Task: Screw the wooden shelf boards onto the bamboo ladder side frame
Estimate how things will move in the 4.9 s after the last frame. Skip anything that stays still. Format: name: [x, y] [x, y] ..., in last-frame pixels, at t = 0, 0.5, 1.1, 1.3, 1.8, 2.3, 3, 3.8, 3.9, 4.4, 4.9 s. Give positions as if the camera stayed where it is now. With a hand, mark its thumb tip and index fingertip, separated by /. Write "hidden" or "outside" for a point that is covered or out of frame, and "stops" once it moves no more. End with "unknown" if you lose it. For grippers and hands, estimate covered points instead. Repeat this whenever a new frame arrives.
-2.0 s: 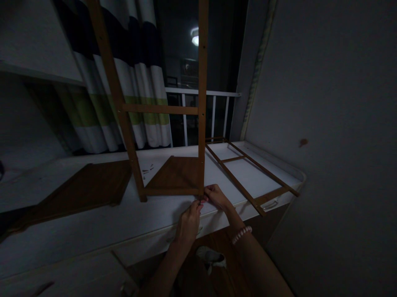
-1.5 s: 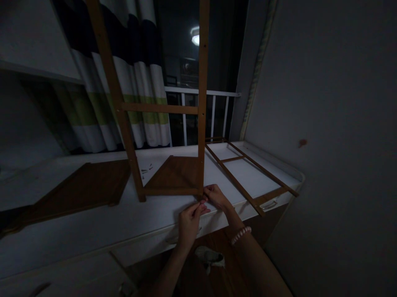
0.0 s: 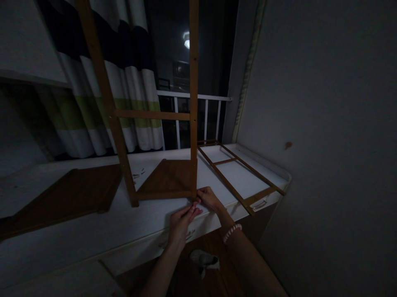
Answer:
left hand: [195, 205]/[196, 206] [192, 210]/[196, 203] [188, 211]/[195, 202] [190, 212]/[199, 201] [199, 208]/[203, 200] [193, 210]/[194, 198] [192, 210]/[195, 208] [192, 208]/[189, 219] [192, 208]/[188, 218] [189, 213]/[196, 204] [198, 210]/[201, 205]

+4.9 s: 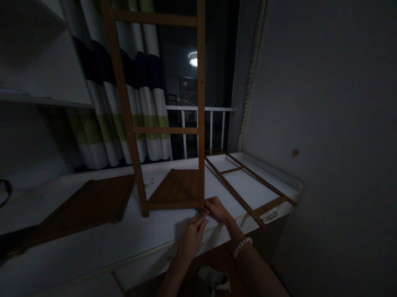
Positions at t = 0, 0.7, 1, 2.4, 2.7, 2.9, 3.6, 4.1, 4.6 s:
left hand: [207, 221]/[210, 215] [202, 220]/[205, 223] [200, 217]/[202, 220] [195, 219]/[196, 218] [203, 214]/[204, 216] [209, 218]/[208, 221] [202, 218]/[202, 213] [202, 221]/[203, 223] [205, 221]/[207, 216]

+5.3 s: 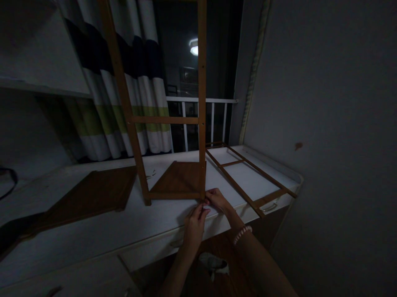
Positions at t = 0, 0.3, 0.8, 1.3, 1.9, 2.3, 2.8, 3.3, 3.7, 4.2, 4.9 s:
left hand: [206, 211]/[206, 204] [205, 210]/[204, 202] [202, 211]/[202, 213] [202, 209]/[200, 214] [201, 207]/[202, 202] [199, 213]/[205, 207] [201, 207]/[204, 203] [201, 209]/[204, 208] [201, 218]/[203, 209] [202, 205]/[204, 209] [202, 207]/[204, 208]

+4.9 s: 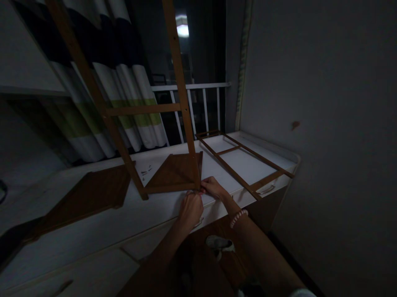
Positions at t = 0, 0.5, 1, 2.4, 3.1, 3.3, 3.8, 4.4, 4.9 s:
left hand: [198, 197]/[200, 198] [197, 196]/[201, 200] [199, 197]/[203, 199] [201, 200]/[199, 195] [196, 199]/[198, 206] [198, 198]/[199, 206] [198, 203]/[203, 200] [193, 207]/[198, 204] [189, 211]/[197, 206]

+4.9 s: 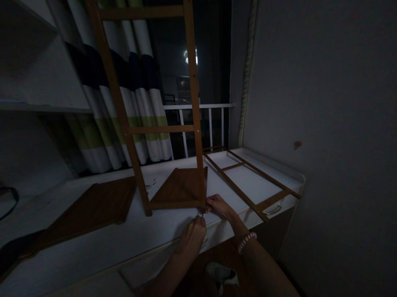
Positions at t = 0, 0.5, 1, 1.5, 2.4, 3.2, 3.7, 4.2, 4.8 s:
bamboo ladder side frame: [161, 129] [161, 129] [161, 129] [154, 129] [126, 131] [120, 132] [143, 132] [149, 133] [149, 131]
wooden shelf board: [182, 187] [183, 188] [182, 187] [181, 189] [181, 194] [178, 194] [177, 192] stops
small metal hex key: [202, 214] [203, 214] [203, 214] [200, 218] [170, 237] [173, 233] [175, 231] [177, 229] [179, 227]
left hand: [195, 230]/[203, 225] [204, 217]/[207, 224] [207, 212]/[208, 214] [203, 221]/[203, 220] [165, 238]/[159, 244] unknown
right hand: [205, 201]/[204, 207] [205, 201]/[204, 207] [206, 203]/[206, 208] [201, 207]/[203, 212] [181, 221]/[179, 233] [181, 220]/[177, 232] [185, 213]/[185, 227] [188, 212]/[187, 226] [187, 212]/[188, 224]

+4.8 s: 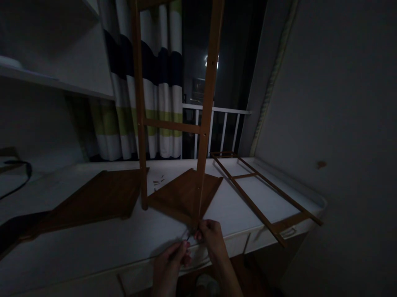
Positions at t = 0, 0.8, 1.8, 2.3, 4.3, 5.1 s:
bamboo ladder side frame: [172, 125] [173, 126] [173, 125] [173, 125] [142, 129] [146, 133]
small metal hex key: [189, 235] [188, 238] [188, 238] [188, 240] [163, 240] [162, 240]
left hand: [188, 241]/[190, 246] [188, 242]/[190, 247] [189, 242]/[190, 246] [189, 245]/[189, 248] [160, 247]/[153, 249] [161, 249]/[150, 249]
right hand: [199, 219]/[199, 233] [200, 214]/[200, 226] [198, 214]/[195, 220] [196, 217]/[194, 219] [182, 232]/[172, 239] [192, 225]/[184, 215]

